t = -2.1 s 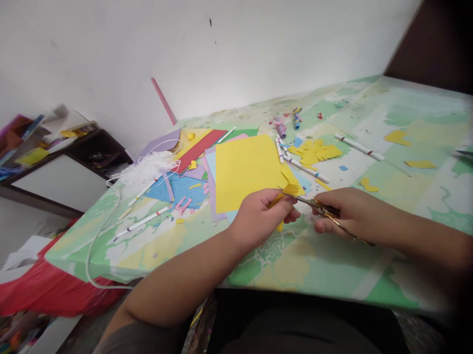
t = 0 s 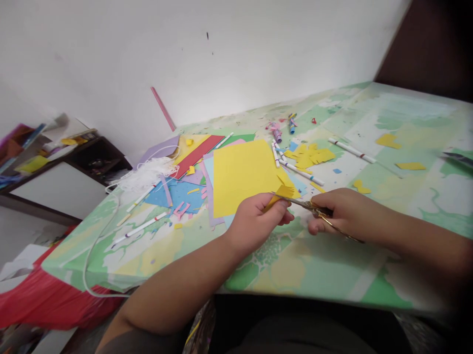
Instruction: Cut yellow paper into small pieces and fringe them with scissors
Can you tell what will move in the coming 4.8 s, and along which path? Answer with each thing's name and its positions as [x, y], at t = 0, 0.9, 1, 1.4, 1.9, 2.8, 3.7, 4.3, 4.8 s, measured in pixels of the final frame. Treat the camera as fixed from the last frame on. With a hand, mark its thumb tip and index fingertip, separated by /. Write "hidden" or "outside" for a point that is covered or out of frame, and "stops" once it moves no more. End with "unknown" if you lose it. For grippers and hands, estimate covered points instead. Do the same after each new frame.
right hand: [300, 227]/[326, 221] [302, 227]/[315, 222] [301, 228]/[317, 223] [299, 229]/[321, 225] [299, 228]/[324, 224] [301, 228]/[324, 221] [299, 228]/[325, 223] [301, 227]/[323, 222] [299, 228]/[320, 223]

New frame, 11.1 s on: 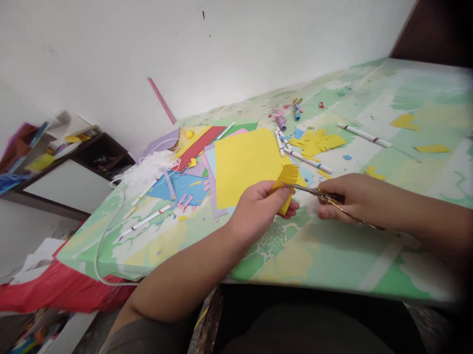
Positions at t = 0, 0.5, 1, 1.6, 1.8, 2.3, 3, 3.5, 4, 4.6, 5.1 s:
small yellow paper strip: [286, 188] [289, 189] [288, 187] [287, 185] [288, 187] [286, 190] [288, 190] [290, 191] [291, 191] [291, 189] [277, 178]
left hand: [294, 187]/[296, 195] [297, 189]/[298, 202] [298, 189]/[297, 203] [296, 189]/[297, 201] [295, 189]/[295, 203] [293, 189]/[293, 205] [294, 190]/[292, 210] [294, 188]/[295, 208] [294, 187]/[295, 207] [296, 190]/[298, 203] [287, 179]/[284, 184]

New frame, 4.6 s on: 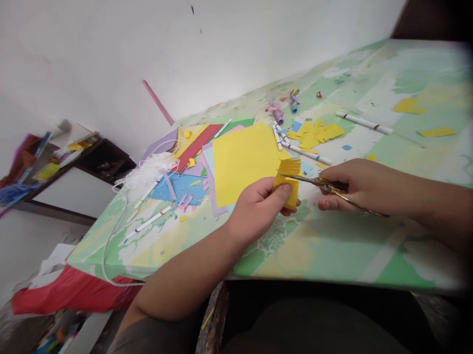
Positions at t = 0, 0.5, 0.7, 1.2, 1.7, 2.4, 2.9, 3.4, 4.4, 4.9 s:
gold metal scissors: [323, 184] [320, 183] [320, 184] [318, 190] [319, 190] [319, 189] [318, 190] [317, 190] [328, 189] [332, 187]
small yellow paper strip: [287, 183] [273, 173] [279, 176] [284, 178] [284, 178] [285, 179] [280, 175] [286, 178] [289, 181] [291, 186]
left hand: [292, 184]/[295, 197] [283, 173]/[280, 179] [286, 175]/[286, 185] [292, 179]/[291, 194] [293, 181]/[290, 193] [284, 180]/[290, 192] [282, 176]/[286, 188] [287, 178]/[292, 193] [298, 186]/[300, 193] [299, 190]/[301, 200]
right hand: [314, 206]/[335, 198] [315, 204]/[328, 198] [314, 205]/[331, 200] [309, 210]/[329, 204] [307, 210]/[331, 205] [306, 209]/[333, 203] [310, 210]/[330, 205] [307, 210]/[325, 204] [318, 211]/[345, 199] [326, 210]/[355, 198]

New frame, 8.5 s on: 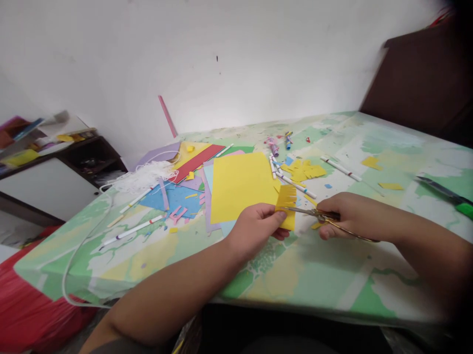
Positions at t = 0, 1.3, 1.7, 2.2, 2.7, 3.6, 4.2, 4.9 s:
left hand: [287, 214]/[290, 222] [288, 213]/[291, 218] [288, 215]/[292, 225] [286, 209]/[288, 218] [287, 210]/[288, 216] [289, 211]/[289, 218] [289, 216]/[295, 215] [287, 209]/[282, 212]
right hand: [314, 234]/[334, 227] [312, 239]/[334, 230] [315, 237]/[336, 229] [318, 237]/[334, 232] [312, 236]/[330, 231] [312, 237]/[336, 228] [311, 235]/[328, 228] [305, 235]/[324, 229]

